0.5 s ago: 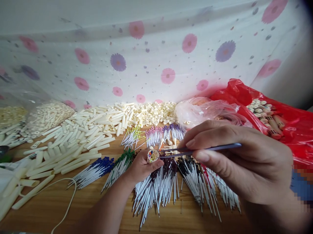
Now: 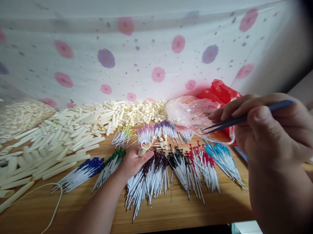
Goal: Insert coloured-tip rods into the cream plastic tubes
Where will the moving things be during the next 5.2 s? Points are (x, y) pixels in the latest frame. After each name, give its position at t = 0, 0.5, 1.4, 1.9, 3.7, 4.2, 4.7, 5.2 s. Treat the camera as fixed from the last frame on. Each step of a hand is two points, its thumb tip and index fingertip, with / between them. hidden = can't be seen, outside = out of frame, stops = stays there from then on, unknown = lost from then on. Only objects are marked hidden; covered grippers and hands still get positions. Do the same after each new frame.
cream slotted plastic tube: (144, 148) (148, 149) (144, 152) (140, 147) (147, 164) (151, 165) (142, 161) (120, 140)
blue tweezers: (247, 118) (241, 153) (237, 159) (236, 161) stops
left hand: (153, 152)/(140, 160) (153, 153)/(143, 161) (153, 155)/(146, 162) (149, 159)/(151, 153) (149, 153)/(146, 158) (152, 157)/(146, 161) (144, 152)/(141, 159) (139, 141)/(139, 147)
right hand: (259, 110)/(249, 116) (242, 162)/(234, 159) (213, 155)/(211, 155) (177, 155)/(176, 158) unknown

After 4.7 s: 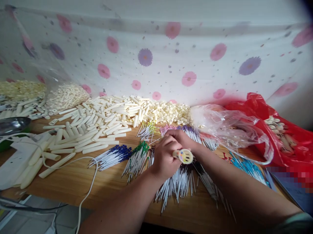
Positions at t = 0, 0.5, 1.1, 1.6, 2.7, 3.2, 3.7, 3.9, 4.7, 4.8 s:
cream slotted plastic tube: (182, 155) (161, 132) (165, 134) (179, 152) (187, 141) (192, 142) (189, 139) (187, 136) (168, 123) (168, 123)
green-tipped white rod: hidden (177, 141) (194, 146) (258, 175) (204, 141) hidden hidden hidden hidden hidden
left hand: (186, 148)/(181, 154) (178, 136)/(176, 142) (186, 141)/(182, 147) (190, 145)/(184, 148) (186, 144)/(180, 141) (188, 146)/(181, 140) (186, 144)/(177, 138) (181, 138)/(174, 137) (166, 127)/(165, 132) (167, 128)/(166, 132)
right hand: (165, 157)/(169, 150) (188, 147)/(187, 145) (203, 152)/(201, 148) (282, 197)/(283, 187) (215, 145)/(212, 145) (211, 144)/(211, 147) (207, 141)/(205, 144) (210, 138)/(204, 137) (177, 163)/(174, 164) (176, 163)/(175, 166)

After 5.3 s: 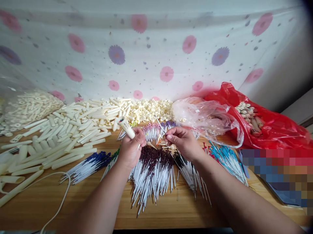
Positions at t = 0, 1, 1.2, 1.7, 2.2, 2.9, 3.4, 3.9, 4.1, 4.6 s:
cream slotted plastic tube: (127, 129) (134, 134) (134, 134) (139, 133) (130, 128) (140, 132) (154, 141) (154, 150) (155, 151) (160, 147)
dark maroon-tipped white rod: (162, 128) (147, 133) (148, 135) (158, 142) (157, 144) (155, 147) (166, 141) (175, 149) (183, 155) (174, 147)
left hand: (145, 133)/(142, 135) (153, 137)/(150, 141) (153, 138)/(151, 140) (156, 139)/(154, 141) (144, 132)/(142, 133) (156, 138)/(155, 141) (163, 149)/(163, 153) (162, 147)/(154, 150) (162, 148)/(155, 149) (158, 153)/(157, 146)
right hand: (166, 137)/(167, 138) (157, 145)/(157, 143) (157, 146)/(155, 142) (164, 142)/(159, 141) (160, 148)/(164, 151) (157, 150)/(160, 155) (165, 141)/(165, 143) unknown

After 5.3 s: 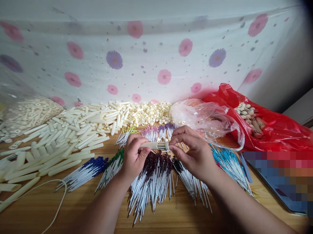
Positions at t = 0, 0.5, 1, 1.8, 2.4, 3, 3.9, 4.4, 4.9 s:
cream slotted plastic tube: (156, 146) (154, 142) (155, 142) (147, 139) (147, 149) (145, 150) (151, 152) stops
blue tweezers: (246, 168) (246, 168) (246, 168) (246, 168) (250, 158) (244, 159) (193, 163) (190, 169) (193, 165)
left hand: (150, 148)/(150, 144) (148, 146)/(147, 142) (150, 146)/(148, 142) (150, 145)/(146, 149) (152, 149)/(146, 154) (153, 150)/(148, 154) (157, 153)/(151, 156) (159, 152)/(151, 158) (159, 152)/(152, 157)
right hand: (171, 145)/(171, 149) (171, 142)/(167, 143) (170, 142)/(168, 143) (260, 182)/(252, 179) (249, 158)/(243, 152) (196, 164)/(190, 149) (169, 162)/(166, 161) (170, 165)/(165, 166) (170, 163)/(168, 161)

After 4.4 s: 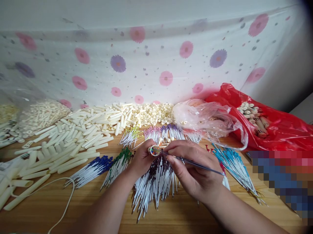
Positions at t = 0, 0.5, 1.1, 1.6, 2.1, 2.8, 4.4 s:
blue tweezers: (191, 162) (194, 158) (196, 153) (196, 151) (281, 147) hidden hidden
left hand: (161, 150)/(154, 156) (162, 150)/(155, 155) (164, 157)/(161, 161) (162, 152)/(161, 156) (161, 151)/(154, 158) (161, 151)/(156, 159) unknown
right hand: (172, 159)/(167, 159) (172, 158)/(170, 156) (175, 154)/(174, 155) (176, 152)/(175, 150) (238, 144)/(239, 132) (258, 183)/(255, 170) (184, 158)/(185, 156)

